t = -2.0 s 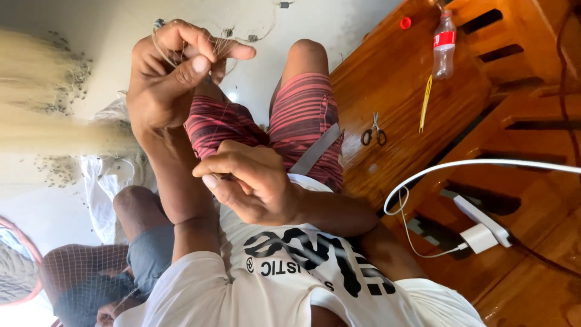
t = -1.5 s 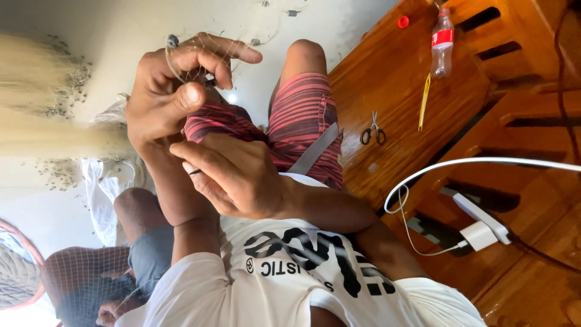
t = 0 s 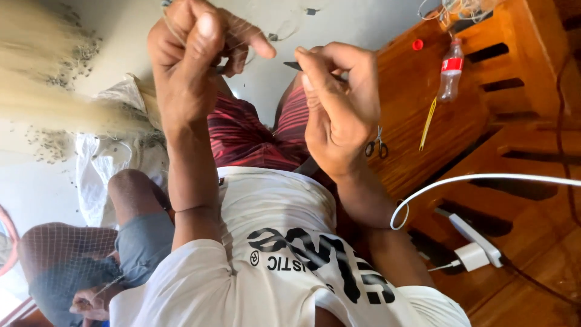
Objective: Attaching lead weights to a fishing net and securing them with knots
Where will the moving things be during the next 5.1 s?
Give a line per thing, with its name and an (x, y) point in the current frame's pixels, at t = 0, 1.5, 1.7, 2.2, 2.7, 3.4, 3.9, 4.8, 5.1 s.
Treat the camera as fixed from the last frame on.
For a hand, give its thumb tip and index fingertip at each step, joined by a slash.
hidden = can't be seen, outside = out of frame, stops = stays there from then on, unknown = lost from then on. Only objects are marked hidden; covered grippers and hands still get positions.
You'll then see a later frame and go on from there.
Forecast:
black netting needle: (304, 69) (282, 67) (265, 67) (277, 69) (289, 71) (284, 69) (288, 68) (281, 77) (282, 97)
fishing net with lead weights: (227, 36) (230, 54) (238, 52) (237, 42) (232, 46) (234, 49) (237, 51) (241, 49) (243, 43)
left hand: (210, 18)/(212, 51) (224, 24)/(253, 59) (239, 29)/(257, 60) (217, 25)/(222, 54) (209, 33)/(216, 56) (212, 36)/(221, 58) (214, 39)/(225, 63) (243, 52)/(242, 68) (251, 61)/(241, 62)
right hand: (312, 72)/(303, 51) (297, 73)/(294, 63) (282, 83)/(282, 61) (274, 193)/(264, 172) (306, 71)/(292, 64) (299, 68)/(292, 61) (298, 70)/(296, 60) (262, 87)/(263, 77) (285, 181)/(303, 199)

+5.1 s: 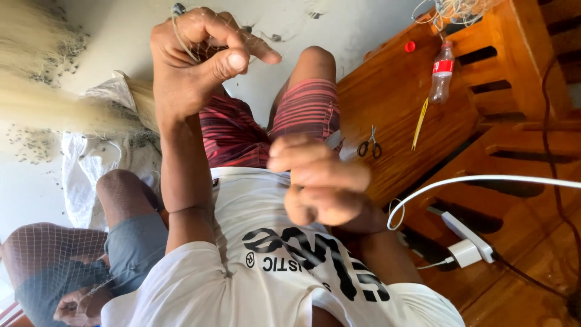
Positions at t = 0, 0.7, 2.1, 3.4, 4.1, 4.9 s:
black netting needle: (281, 93) (281, 130) (348, 180) (477, 126) (372, 164) (426, 84)
fishing net with lead weights: (241, 38) (238, 44) (233, 43) (242, 50) (249, 22) (253, 3)
left hand: (249, 57)/(239, 58) (262, 68)/(222, 66) (257, 61)/(214, 62) (273, 74)/(236, 72) (256, 11)/(255, 36) (243, 10)/(240, 30)
right hand: (284, 178)/(304, 196) (262, 125)/(259, 118) (331, 184)/(328, 175) (439, 139)/(429, 135) (345, 163)/(335, 160) (424, 87)/(423, 34)

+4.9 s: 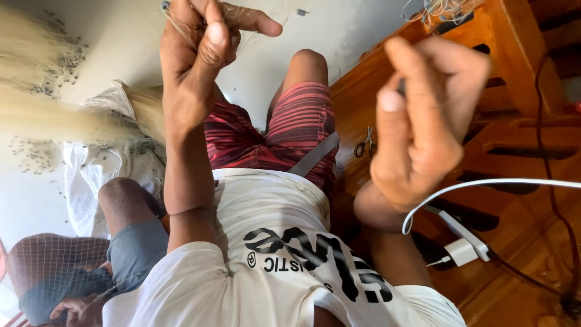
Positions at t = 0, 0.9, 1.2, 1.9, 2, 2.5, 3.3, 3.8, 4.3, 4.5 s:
black netting needle: (401, 88) (282, 42) (254, 59) (294, 110) (304, 88) (322, 98) (358, 97) hidden hidden hidden
fishing net with lead weights: (232, 15) (240, 42) (242, 41) (240, 42) (238, 42) (250, 41) (249, 42) (253, 50) (263, 62) (264, 65)
left hand: (222, 23)/(223, 40) (236, 32)/(233, 44) (240, 38)/(239, 43) (230, 32)/(226, 40) (227, 34)/(225, 40) (244, 33)/(237, 40) (240, 35)/(236, 43) (249, 47)/(239, 55) (255, 63)/(247, 62) (258, 66)/(248, 64)
right hand: (399, 92)/(397, 40) (317, 35)/(292, 32) (271, 56)/(258, 43) (302, 108)/(299, 93) (309, 82)/(308, 68) (325, 106)/(317, 80) (333, 103)/(324, 96) (298, 152)/(292, 144) (285, 174)/(277, 169) (296, 182)/(288, 179)

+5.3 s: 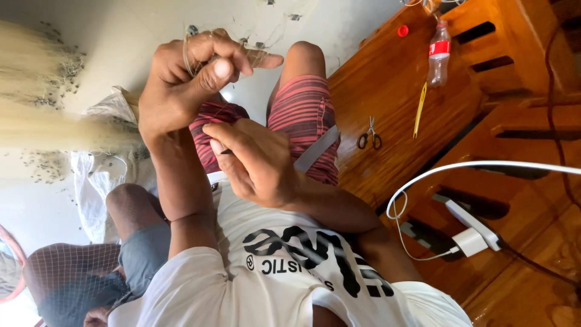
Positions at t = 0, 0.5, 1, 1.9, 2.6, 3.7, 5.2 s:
black netting needle: (226, 152) (251, 109) (280, 61) (247, 61) (292, 94) (292, 57) (305, 98)
fishing net with lead weights: (252, 55) (235, 47) (228, 48) (213, 53) (226, 47) (211, 59) (236, 58)
left hand: (233, 64)/(247, 74) (233, 66)/(224, 60) (228, 49)/(218, 45) (239, 53)/(231, 53) (223, 41)/(214, 46) (233, 57)/(219, 56) (244, 61)/(234, 58)
right hand: (219, 145)/(209, 127) (211, 133)/(204, 104) (304, 69)/(285, 51) (265, 75)/(261, 47) (312, 130)/(297, 134) (278, 55)/(268, 47) (281, 100)/(280, 95)

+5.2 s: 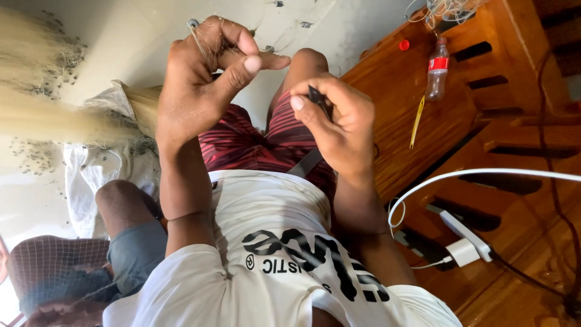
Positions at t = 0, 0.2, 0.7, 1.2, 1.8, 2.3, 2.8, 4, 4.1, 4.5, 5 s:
black netting needle: (318, 98) (321, 110) (363, 85) hidden hidden (325, 108) (311, 141) (341, 184) (346, 185) (348, 201) (345, 208)
fishing net with lead weights: (254, 55) (251, 54) (253, 57) (259, 56) (264, 59) (259, 56) (259, 54) (269, 56) (268, 55) (261, 55) (259, 58)
left hand: (263, 58)/(252, 55) (265, 67)/(250, 52) (233, 52)/(238, 65) (245, 54)/(246, 65) (251, 62)/(255, 71) (245, 55)/(247, 64) (243, 53)/(246, 61) (270, 75)/(259, 73) (284, 81)/(254, 76) (281, 62)/(248, 80) (283, 72)/(246, 87)
right hand: (294, 98)/(293, 94) (296, 113)/(296, 106) (341, 94)/(339, 87) (274, 78)/(284, 70) (299, 75)/(302, 75) (302, 94)/(308, 75) (289, 131)/(288, 126) (318, 180)/(314, 178) (324, 182)/(319, 179) (326, 198)/(318, 196) (321, 205)/(314, 200)

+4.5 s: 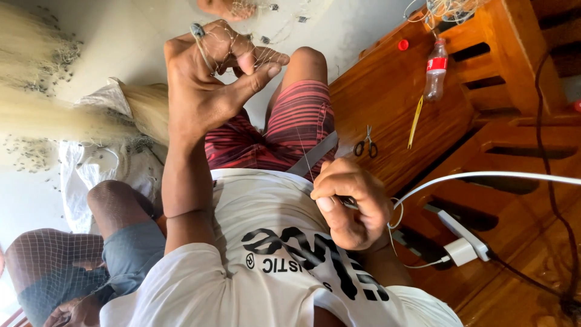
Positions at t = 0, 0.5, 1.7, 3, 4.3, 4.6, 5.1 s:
black netting needle: (347, 201) (344, 207) (277, 83) (189, 32) outside outside outside
fishing net with lead weights: (261, 53) (259, 55) (249, 14) outside outside outside outside
black-handled scissors: (366, 144) (366, 144) (366, 144) (366, 144) (367, 151) (345, 160) (346, 121)
left hand: (281, 59)/(247, 77) (283, 69)/(245, 84) (241, 33)/(241, 28) (167, 1)/(171, 23) outside outside outside
right hand: (325, 197)/(317, 195) (320, 204)/(313, 199) (277, 100)/(279, 80) (346, 153)/(343, 151) (361, 151)/(365, 160) (345, 164)/(349, 165) (342, 148)/(340, 121)

